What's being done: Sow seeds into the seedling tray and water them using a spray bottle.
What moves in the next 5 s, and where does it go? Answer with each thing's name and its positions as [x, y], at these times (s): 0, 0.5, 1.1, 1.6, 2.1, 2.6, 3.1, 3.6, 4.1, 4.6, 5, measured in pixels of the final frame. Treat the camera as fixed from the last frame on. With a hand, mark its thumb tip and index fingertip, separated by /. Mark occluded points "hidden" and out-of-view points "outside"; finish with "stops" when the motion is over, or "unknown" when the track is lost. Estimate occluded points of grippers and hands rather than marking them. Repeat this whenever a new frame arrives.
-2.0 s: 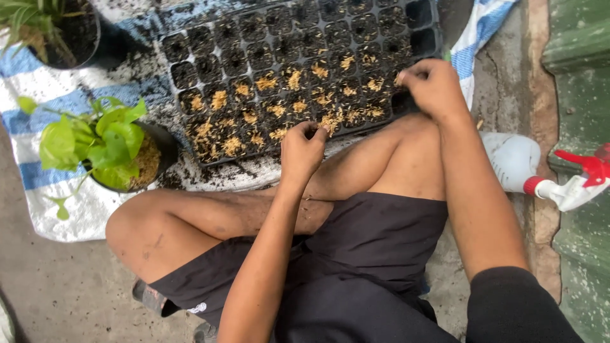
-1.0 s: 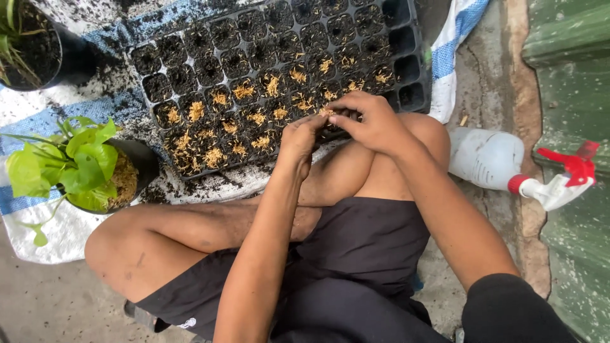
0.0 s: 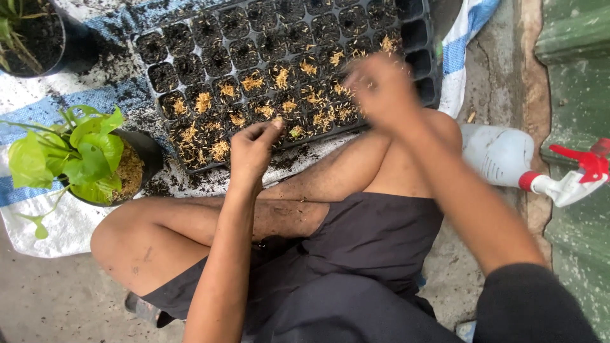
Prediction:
pinch of tan seeds: [278, 121] [284, 132] [359, 53] hidden hidden hidden hidden hidden hidden hidden hidden
pinch of tan seeds: hidden hidden hidden hidden hidden hidden [209, 82] [192, 71] [222, 48] [248, 56] [246, 54]
left hand: [282, 122]/[285, 126] [288, 130]/[291, 132] [163, 164]/[169, 154] [114, 191]/[113, 202] [133, 182]/[122, 194] [131, 190]/[124, 190] [115, 189]/[110, 195] [171, 88]/[166, 86] [159, 78]/[160, 83] [217, 72]/[215, 65] [200, 95]/[193, 93]
right hand: [354, 78]/[348, 73] [291, 132]/[286, 128] [363, 51]/[366, 51] [176, 142]/[170, 138] [132, 154]/[142, 154] [134, 167]/[135, 165] [198, 86]/[207, 85] [188, 77]/[197, 72] [214, 51]/[221, 52] [241, 56]/[247, 53] [243, 51]/[247, 43]

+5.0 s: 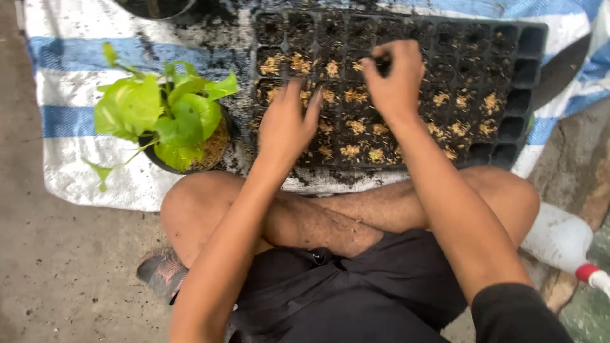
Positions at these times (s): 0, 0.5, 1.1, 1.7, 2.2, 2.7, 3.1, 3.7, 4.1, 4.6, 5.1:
pinch of tan seeds: hidden hidden hidden [408, 92] [394, 66] [394, 38] [422, 38] [396, 36] [434, 44] [415, 35] [419, 38]
left hand: [317, 96]/[303, 88] [201, 164]/[185, 168] [204, 162]/[193, 158] [216, 164]/[202, 167] [362, 97]/[362, 105] [353, 33]/[343, 33] [356, 33]/[347, 32] [356, 34]/[347, 32] [396, 45]/[385, 42] [388, 72]/[373, 71] [218, 153]/[206, 170]
right hand: [364, 63]/[372, 58] [218, 152]/[223, 142] [217, 146]/[221, 141] [401, 93]/[406, 92] [393, 70]/[396, 70] [391, 40]/[394, 40] [417, 34]/[419, 38] [392, 38]/[396, 39] [433, 48]/[432, 49] [411, 50]/[417, 38] [233, 131]/[239, 124]

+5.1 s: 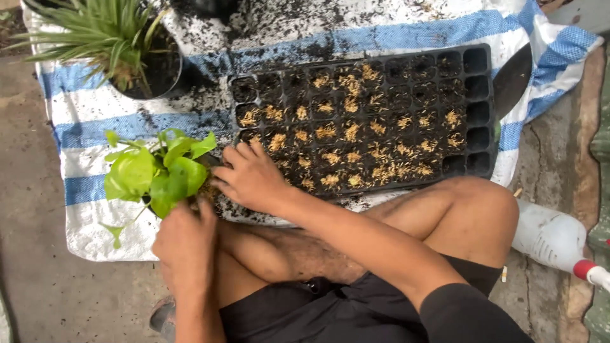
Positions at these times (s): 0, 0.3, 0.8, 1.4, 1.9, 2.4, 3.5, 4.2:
left hand: [205, 199]/[197, 215] [204, 202]/[195, 214] [208, 201]/[199, 212] [213, 204]/[201, 211] [265, 115]/[262, 119] [266, 88]/[262, 89] [272, 141]/[264, 142] [199, 209]/[183, 216]
right hand: [215, 178]/[220, 172] [210, 185]/[215, 186] [215, 186]/[218, 187] [215, 182]/[220, 183] [301, 84]/[307, 85] [286, 80]/[294, 82] [427, 103]/[430, 104] [326, 141]/[325, 143]

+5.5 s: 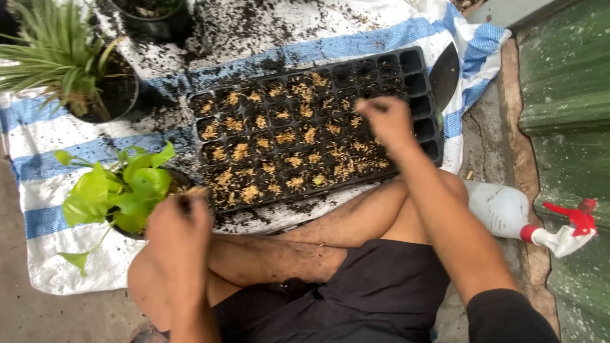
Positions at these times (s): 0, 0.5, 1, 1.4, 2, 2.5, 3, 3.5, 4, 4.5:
left hand: [197, 196]/[188, 206] [339, 77]/[329, 77] [339, 74]/[330, 72] [204, 202]/[197, 200] [166, 209]/[157, 223] [159, 221]/[159, 221] [246, 178]/[245, 178] [357, 119]/[349, 122] [380, 67]/[372, 70] [308, 96]/[302, 106]
right hand: [354, 104]/[360, 101] [370, 92]/[372, 92] [366, 64]/[371, 65] [300, 114]/[300, 134] [168, 205]/[174, 205] [176, 209]/[183, 202] [276, 150]/[282, 150] [395, 88]/[397, 90] [420, 68]/[412, 71] [405, 76]/[399, 76]

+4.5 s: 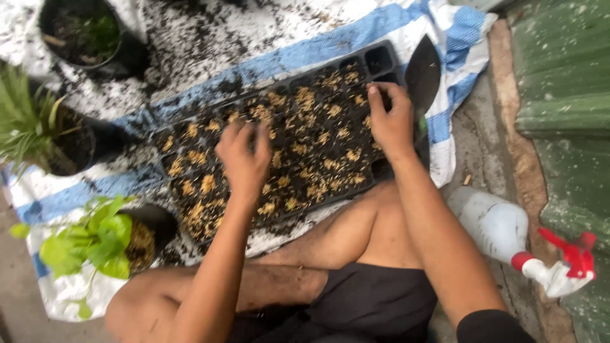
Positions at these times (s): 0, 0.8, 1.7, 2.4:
left hand: [267, 126]/[264, 137] [206, 220]/[203, 211] [197, 237]/[187, 220] [202, 235]/[192, 219]
right hand: [376, 89]/[370, 89] [302, 186]/[300, 179] [293, 286]/[280, 272] [289, 280]/[282, 269]

